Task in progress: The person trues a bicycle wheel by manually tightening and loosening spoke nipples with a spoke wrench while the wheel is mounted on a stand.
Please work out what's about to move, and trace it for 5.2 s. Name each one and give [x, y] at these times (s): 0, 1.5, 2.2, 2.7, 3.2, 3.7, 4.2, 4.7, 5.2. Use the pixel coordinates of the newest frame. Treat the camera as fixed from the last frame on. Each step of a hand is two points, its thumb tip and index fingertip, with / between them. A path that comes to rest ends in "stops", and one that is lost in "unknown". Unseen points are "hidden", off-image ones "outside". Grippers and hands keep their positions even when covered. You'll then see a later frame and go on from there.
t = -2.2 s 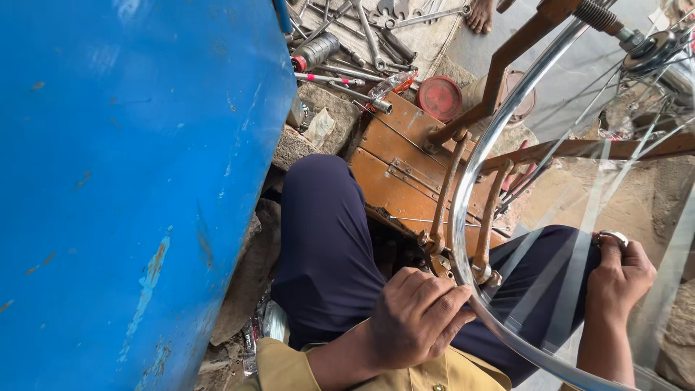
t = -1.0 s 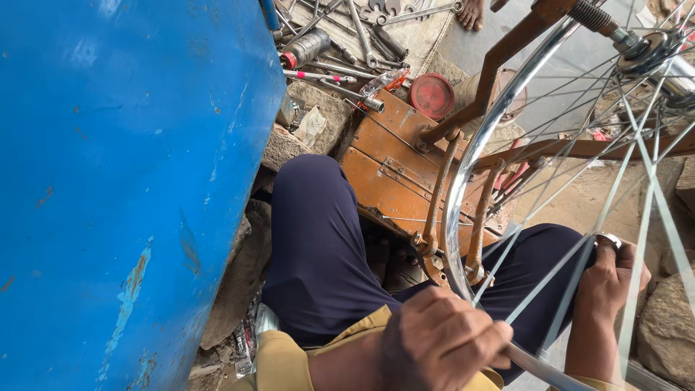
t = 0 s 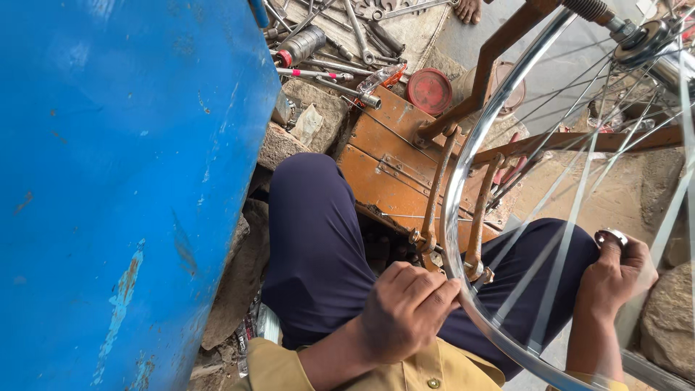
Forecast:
chrome spoked bicycle wheel: [592, 182] [579, 176] [581, 178] [580, 180] [576, 176] [570, 176] stops
ring-shaped metal spoke wrench: [611, 238] [478, 245] [481, 243] [474, 249] [470, 245] [466, 242] [482, 229] [472, 246] [470, 247]
left hand: [464, 307]/[463, 283] [480, 329]/[473, 301] [478, 328]/[470, 300] [479, 327]/[471, 300] [476, 322]/[471, 299] [474, 317]/[468, 296] [472, 319]/[468, 299] stops
right hand: [609, 244]/[601, 236] [494, 247]/[482, 228] [498, 251]/[487, 227] [482, 243]/[469, 231] [468, 256]/[465, 230] [468, 256]/[469, 230] [489, 240]/[482, 219] [478, 263]/[474, 232] [471, 258]/[473, 236]

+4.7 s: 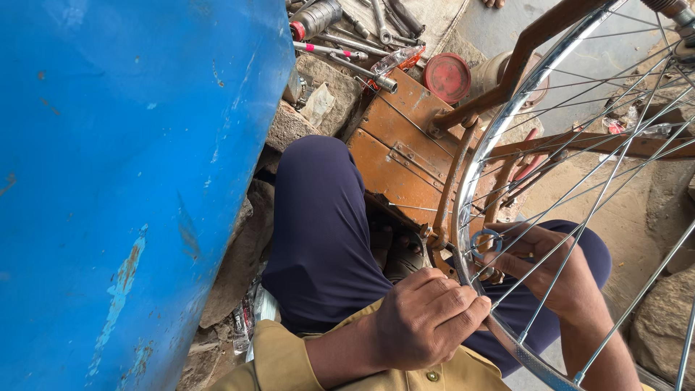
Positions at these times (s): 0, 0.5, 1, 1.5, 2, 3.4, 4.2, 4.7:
ring-shaped metal spoke wrench: [485, 242] [482, 243] [480, 243] [533, 230] [516, 240] [481, 232] [498, 223] [490, 230]
left hand: [486, 320]/[485, 301] [488, 322]/[487, 303] [493, 325]/[489, 303] [489, 330]/[495, 308] [479, 308]/[479, 286] [485, 317]/[485, 298] [497, 326]/[493, 310] [499, 326]/[496, 309]
right hand: [490, 260]/[489, 228] [484, 255]/[486, 232] [491, 254]/[485, 224] [548, 233]/[544, 220] [531, 249]/[530, 227] [477, 234]/[488, 221] [502, 234]/[502, 212] [472, 237]/[492, 236]

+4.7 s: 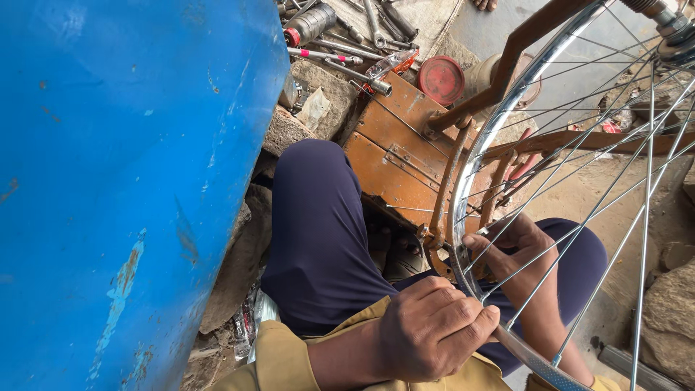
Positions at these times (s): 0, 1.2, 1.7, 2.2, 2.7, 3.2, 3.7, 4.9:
ring-shaped metal spoke wrench: [485, 231] [498, 230] [527, 232] [524, 230] [523, 231] [522, 231] [522, 231] [529, 231]
left hand: [495, 328]/[492, 311] [512, 352]/[499, 316] [450, 298]/[445, 274] [458, 292]/[459, 273] [510, 362]/[511, 327] [469, 311]/[476, 295] [497, 348]/[489, 313] [485, 334]/[480, 307]
right hand: [467, 239]/[487, 238] [505, 236]/[496, 242] [523, 239]/[523, 244] [521, 235]/[529, 242] [522, 235]/[530, 244] [521, 233]/[532, 254] [523, 234]/[528, 244] [535, 234]/[535, 245]

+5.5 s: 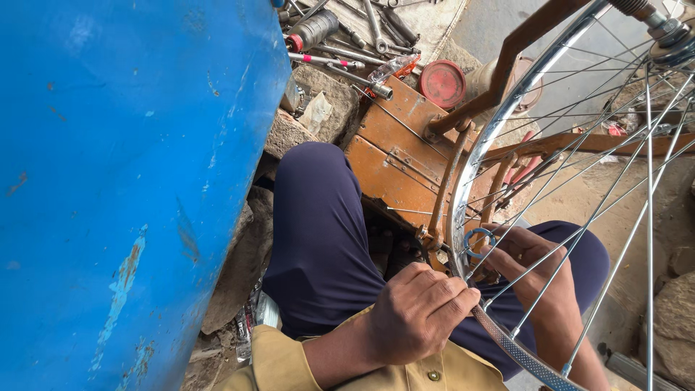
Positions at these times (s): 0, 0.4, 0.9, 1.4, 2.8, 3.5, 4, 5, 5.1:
chrome spoked bicycle wheel: [599, 179] [601, 179] [603, 179] [600, 177] [602, 179] [604, 177] [606, 183] [655, 226] [660, 241]
ring-shaped metal spoke wrench: [479, 242] [476, 244] [482, 240] [477, 245] [523, 237] hidden hidden [555, 286] [562, 304]
left hand: [470, 307]/[475, 291] [472, 308]/[476, 293] [472, 307]/[475, 293] [475, 308]/[476, 294] [468, 295]/[467, 274] [484, 318]/[485, 298] [485, 319]/[485, 299] [465, 318]/[477, 304] [466, 320]/[480, 305]
right hand: [489, 250]/[489, 229] [474, 255]/[479, 236] [500, 247]/[492, 221] [478, 256]/[479, 237] [530, 245]/[531, 223] [501, 228]/[499, 225] [465, 198]/[466, 181] [581, 294]/[560, 285] [596, 310]/[573, 306]

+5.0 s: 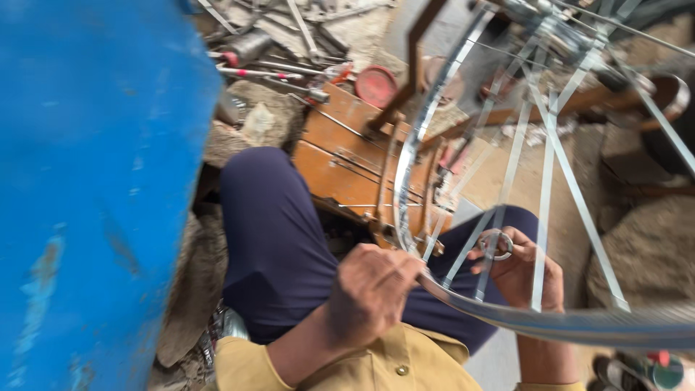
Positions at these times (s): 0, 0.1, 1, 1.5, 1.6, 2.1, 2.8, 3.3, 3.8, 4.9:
chrome spoked bicycle wheel: [543, 163] [550, 175] [550, 185] [546, 182] [543, 182] [542, 185] [513, 157] [481, 127] [496, 133] [487, 135]
ring-shaped metal spoke wrench: [495, 244] [502, 258] [521, 300] [508, 284] [512, 281] [509, 293] [482, 268] [488, 231] [486, 233] [430, 233]
left hand: [411, 279]/[418, 263] [412, 281]/[420, 264] [413, 282]/[420, 268] [414, 281]/[421, 267] [414, 283]/[421, 267] [410, 281]/[419, 266] [406, 270]/[409, 255] [438, 298]/[441, 285] [410, 263]/[405, 245] [411, 274]/[412, 259]
right hand: [517, 247]/[499, 243] [529, 257]/[511, 257] [522, 303]/[528, 281] [506, 277]/[504, 265] [510, 275]/[504, 264] [506, 286]/[495, 258] [482, 264]/[474, 255] [488, 236]/[483, 219] [490, 233]/[486, 220] [439, 227]/[427, 215]

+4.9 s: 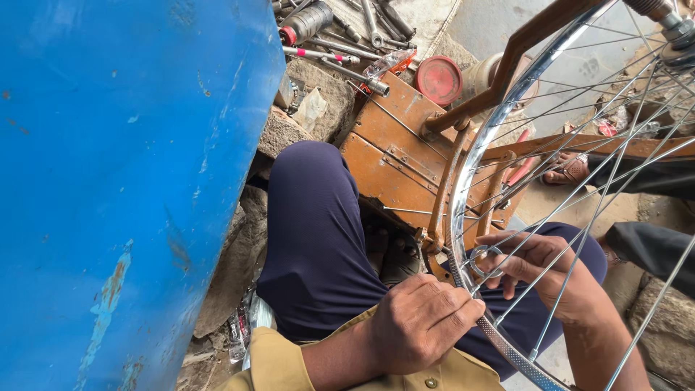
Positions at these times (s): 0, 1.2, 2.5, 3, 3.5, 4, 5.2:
ring-shaped metal spoke wrench: [486, 261] [474, 257] [479, 250] [547, 236] [565, 243] [565, 240] [471, 241]
left hand: [474, 318]/[479, 303] [471, 320]/[480, 307] [472, 317]/[481, 302] [489, 337]/[493, 318] [468, 315]/[464, 285] [489, 343]/[483, 314] [456, 309]/[464, 286]
right hand: [500, 258]/[485, 239] [486, 257]/[473, 240] [488, 263]/[478, 235] [550, 240]/[557, 224] [567, 244]/[579, 237] [568, 241]/[578, 235] [486, 247]/[483, 227]

